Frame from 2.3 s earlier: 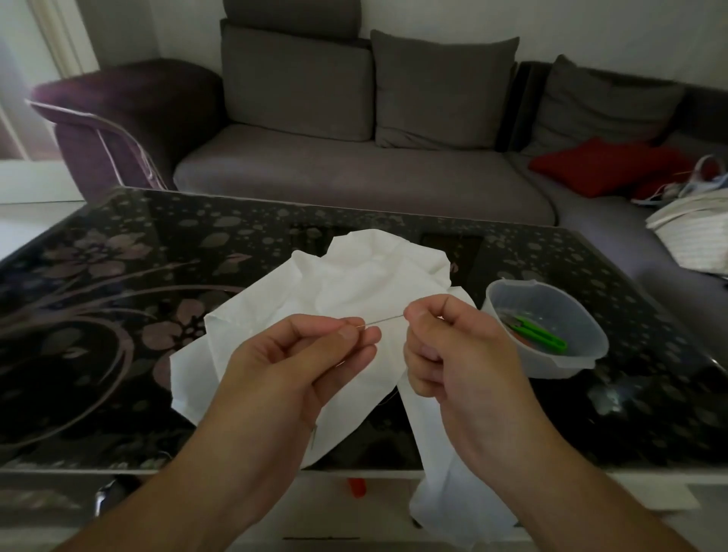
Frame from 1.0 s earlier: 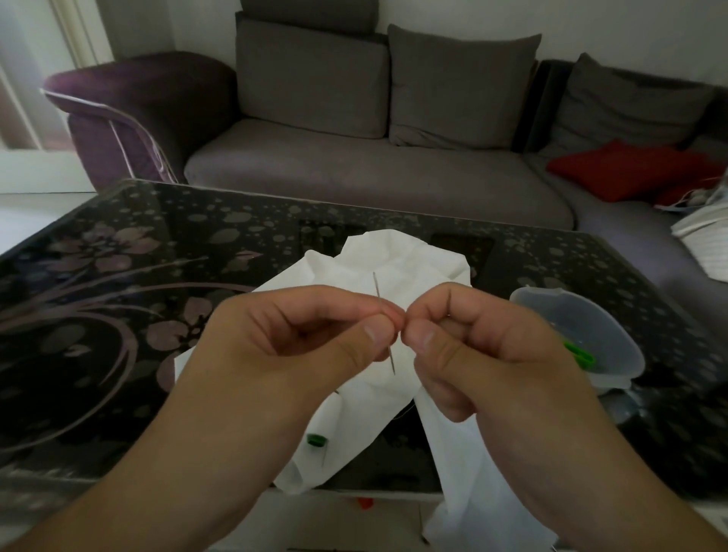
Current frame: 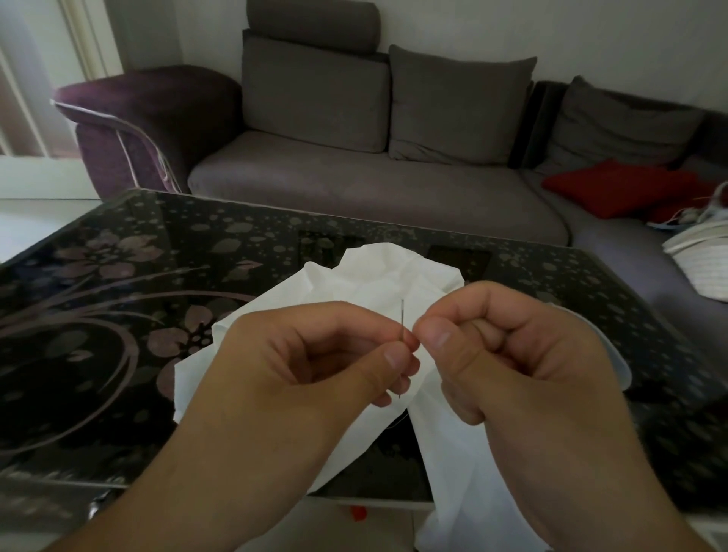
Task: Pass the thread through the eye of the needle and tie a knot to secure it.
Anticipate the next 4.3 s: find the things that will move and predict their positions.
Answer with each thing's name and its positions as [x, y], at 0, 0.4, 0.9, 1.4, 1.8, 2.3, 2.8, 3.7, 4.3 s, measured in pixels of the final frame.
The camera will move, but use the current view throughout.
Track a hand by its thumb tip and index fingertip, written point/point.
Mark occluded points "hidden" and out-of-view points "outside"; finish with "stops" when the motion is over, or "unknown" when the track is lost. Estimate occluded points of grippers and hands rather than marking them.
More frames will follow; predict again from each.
strand of white thread: hidden hidden hidden hidden [470, 337] [490, 333] [486, 333] [486, 337] [497, 337]
left hand: [407, 364]/[426, 347] [414, 361]/[430, 338] [418, 358]/[431, 335] [399, 352]/[417, 334] [399, 347]/[415, 337] [417, 361]/[432, 332] [417, 364]/[429, 340] [415, 368]/[429, 360] [405, 356]/[410, 337]
right hand: [415, 318]/[409, 334] [426, 325]/[420, 333] [423, 308]/[417, 321] [418, 349]/[416, 340] [414, 340]/[417, 353] [417, 330]/[425, 348] [420, 337]/[423, 349] [417, 338]/[423, 354] [418, 339]/[430, 356]

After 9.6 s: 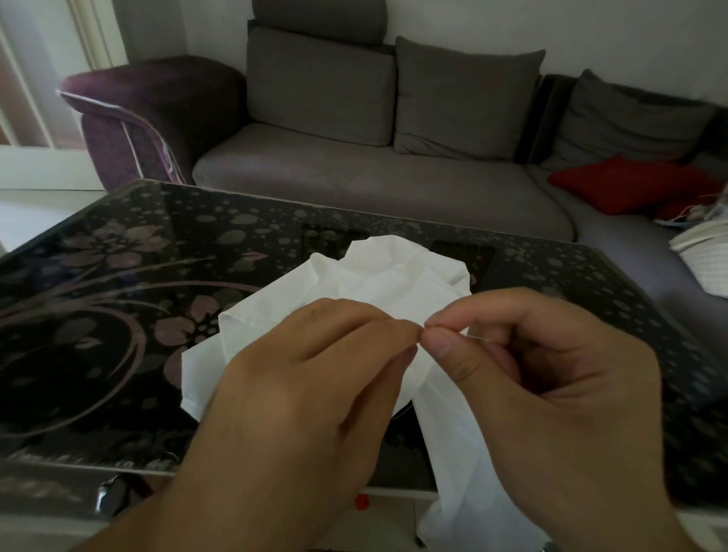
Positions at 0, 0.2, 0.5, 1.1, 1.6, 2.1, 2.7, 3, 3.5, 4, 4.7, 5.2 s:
sewing needle: hidden hidden hidden hidden [398, 401] [393, 422] [397, 417] [397, 432] [406, 458] [471, 457] [464, 463] [463, 464]
strand of white thread: hidden hidden hidden hidden hidden [350, 322] [365, 352] [371, 366] [381, 388] [387, 422] [393, 461] [394, 461]

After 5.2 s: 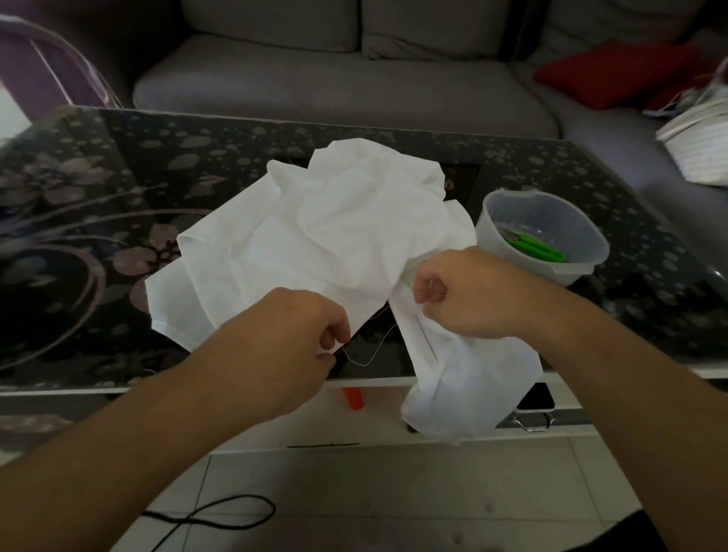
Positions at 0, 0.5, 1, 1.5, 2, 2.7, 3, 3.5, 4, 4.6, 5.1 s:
white thread spool with green core: [296, 310] [296, 310] [303, 287] [336, 258] [309, 230] [259, 190] [274, 204] [231, 160] [294, 188] [355, 243] [327, 245]
strand of white thread: [373, 355] [370, 363] [367, 371] [373, 369] [377, 362] [372, 356] [387, 370] [379, 361] [375, 351] [385, 349] [387, 352]
left hand: [338, 352]/[350, 336] [328, 314]/[297, 290] [311, 281]/[303, 292] [335, 261]/[346, 264] [317, 236]/[327, 245] [257, 185]/[264, 187] [284, 201]/[279, 201] [234, 170]/[238, 166] [295, 208]/[306, 204] [366, 251]/[368, 255] [315, 231]/[334, 246]
right hand: [432, 305]/[413, 302] [369, 351]/[341, 361] [386, 339]/[358, 349] [343, 297]/[332, 271] [377, 271]/[365, 280] [405, 245]/[394, 248] [430, 250]/[422, 253] [437, 256]/[429, 258] [362, 245]/[371, 175] [375, 266]/[349, 236] [384, 265]/[364, 250]

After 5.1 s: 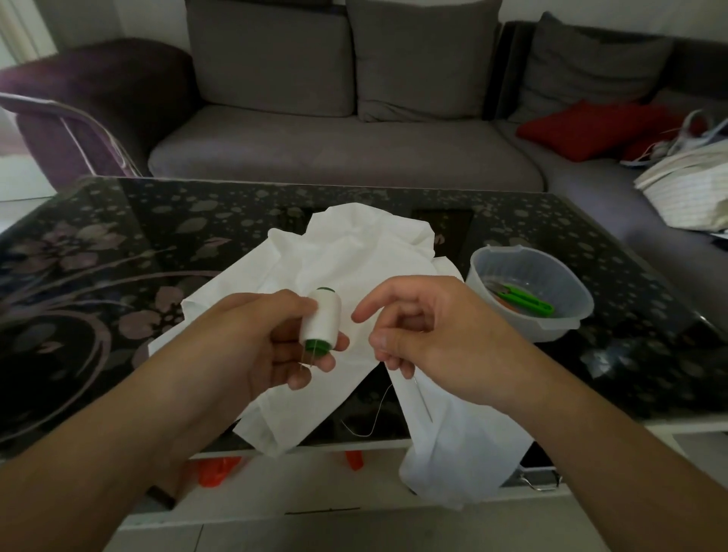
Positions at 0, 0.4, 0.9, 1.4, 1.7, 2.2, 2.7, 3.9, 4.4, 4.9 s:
white thread spool with green core: [321, 321] [325, 324] [331, 304] [334, 301] [327, 316] [310, 304] [314, 308] [305, 312] [298, 302] [362, 328]
green thread snips: [521, 298] [521, 298] [510, 280] [473, 263] [421, 323] [415, 345] [366, 396] [385, 375] [430, 336] [442, 305]
left hand: [312, 301]/[330, 312] [325, 311]/[339, 319] [330, 287]/[347, 297] [327, 284]/[353, 293] [323, 298]/[349, 308] [315, 282]/[338, 293] [313, 286]/[344, 303] [306, 290]/[333, 302] [307, 294]/[318, 287] [397, 348]/[381, 311]
right hand: [376, 331]/[357, 319] [501, 270]/[489, 259] [512, 285]/[521, 264] [447, 289]/[427, 282] [347, 335]/[354, 342] [398, 313]/[363, 349] [346, 347]/[312, 406] [368, 334]/[338, 375] [398, 336]/[383, 343] [376, 304]/[382, 299]

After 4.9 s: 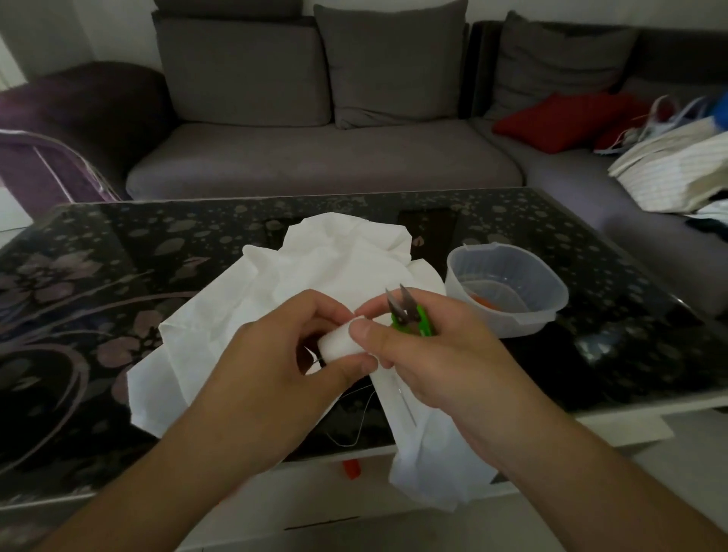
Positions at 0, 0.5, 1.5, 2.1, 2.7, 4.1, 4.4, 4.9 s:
white thread spool with green core: [342, 343] [412, 292] [491, 296] [482, 315] stops
green thread snips: [411, 318] [481, 295] hidden [507, 300] stops
strand of white thread: [359, 431] [353, 445] [392, 407] [380, 426] [365, 437] [370, 432] [363, 433] [365, 433]
left hand: [376, 361]/[358, 325] [347, 342]/[357, 347] [421, 287]/[448, 280] [356, 338]/[369, 333] [312, 367]/[324, 370] [318, 367]/[321, 380] [320, 368]/[326, 384] [335, 380]/[337, 392]
right hand: [352, 320]/[358, 314] [436, 278]/[429, 301] [504, 271]/[515, 270] [403, 362]/[388, 371] [368, 386]/[368, 394] [423, 358]/[415, 365] [367, 357]/[348, 345] [348, 382]/[342, 393]

